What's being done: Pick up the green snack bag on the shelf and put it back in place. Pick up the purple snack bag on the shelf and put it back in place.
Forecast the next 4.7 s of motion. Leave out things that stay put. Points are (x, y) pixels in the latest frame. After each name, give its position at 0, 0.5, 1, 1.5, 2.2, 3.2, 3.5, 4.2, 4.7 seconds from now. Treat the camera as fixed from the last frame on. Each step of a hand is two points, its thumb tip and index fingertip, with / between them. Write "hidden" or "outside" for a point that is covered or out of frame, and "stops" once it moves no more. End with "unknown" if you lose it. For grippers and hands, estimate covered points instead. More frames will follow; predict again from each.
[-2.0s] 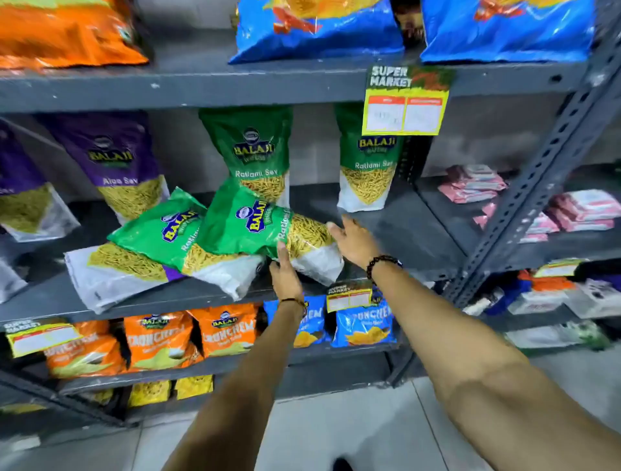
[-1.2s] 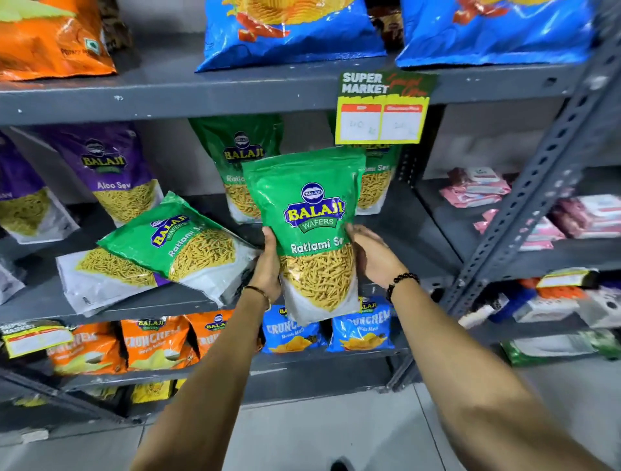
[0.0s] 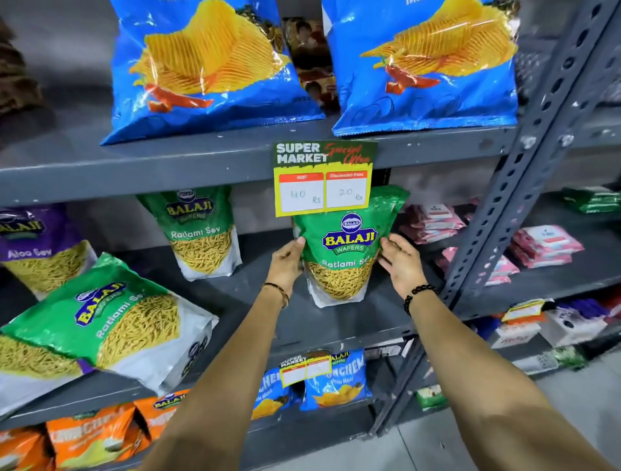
green Balaji Ratlami Sev bag: (116, 322) (116, 322) (107, 326) (133, 320) (123, 312) (229, 268) stops
purple Balaji Aloo Sev bag: (34, 367) (34, 367) (34, 367) (34, 367) (34, 367) (44, 345) (58, 344) outside outside
left hand: (304, 242)/(315, 243) (224, 344)/(244, 351) (85, 357)/(111, 362) (102, 338)/(139, 349) (55, 324)/(88, 342) (104, 282)/(115, 282) (2, 316)/(11, 323) outside outside
right hand: (380, 243)/(377, 237) (306, 317)/(314, 303) (166, 320)/(189, 297) (176, 294)/(185, 305) (171, 331)/(162, 326) (249, 308)/(249, 304) (114, 358)/(133, 350) (34, 385)/(33, 383) (11, 386)/outside

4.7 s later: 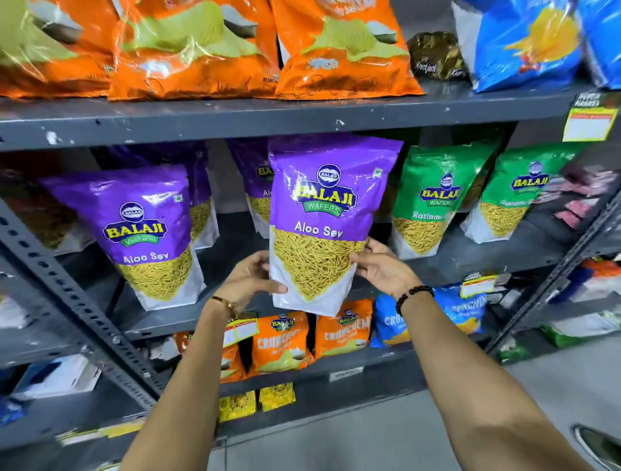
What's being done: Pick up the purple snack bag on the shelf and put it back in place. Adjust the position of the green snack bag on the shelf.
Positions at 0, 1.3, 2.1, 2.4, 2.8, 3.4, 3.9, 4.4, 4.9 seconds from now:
green Balaji Ratlami Sev bag: (434, 199) (434, 199) (434, 199) (434, 199) (434, 199) (434, 199) (434, 199) (424, 200) (414, 197)
purple Balaji Aloo Sev bag: (322, 223) (286, 212) stops
purple Balaji Aloo Sev bag: (144, 238) (144, 238) (144, 238) (144, 238) (152, 238) (160, 247) stops
left hand: (281, 294)/(282, 263) (279, 272)/(267, 256) (231, 305)/(224, 301) (169, 312)/(135, 305) (164, 300)/(143, 294) (173, 316)/(155, 309) (328, 290)/(319, 281) (408, 259)/(379, 250) (389, 250)/(380, 244)
right hand: (348, 260)/(347, 242) (307, 269)/(305, 250) (298, 289)/(314, 270) (226, 307)/(246, 288) (186, 296)/(201, 281) (203, 310)/(215, 282) (370, 283)/(387, 271) (427, 246)/(442, 230) (420, 242)/(427, 232)

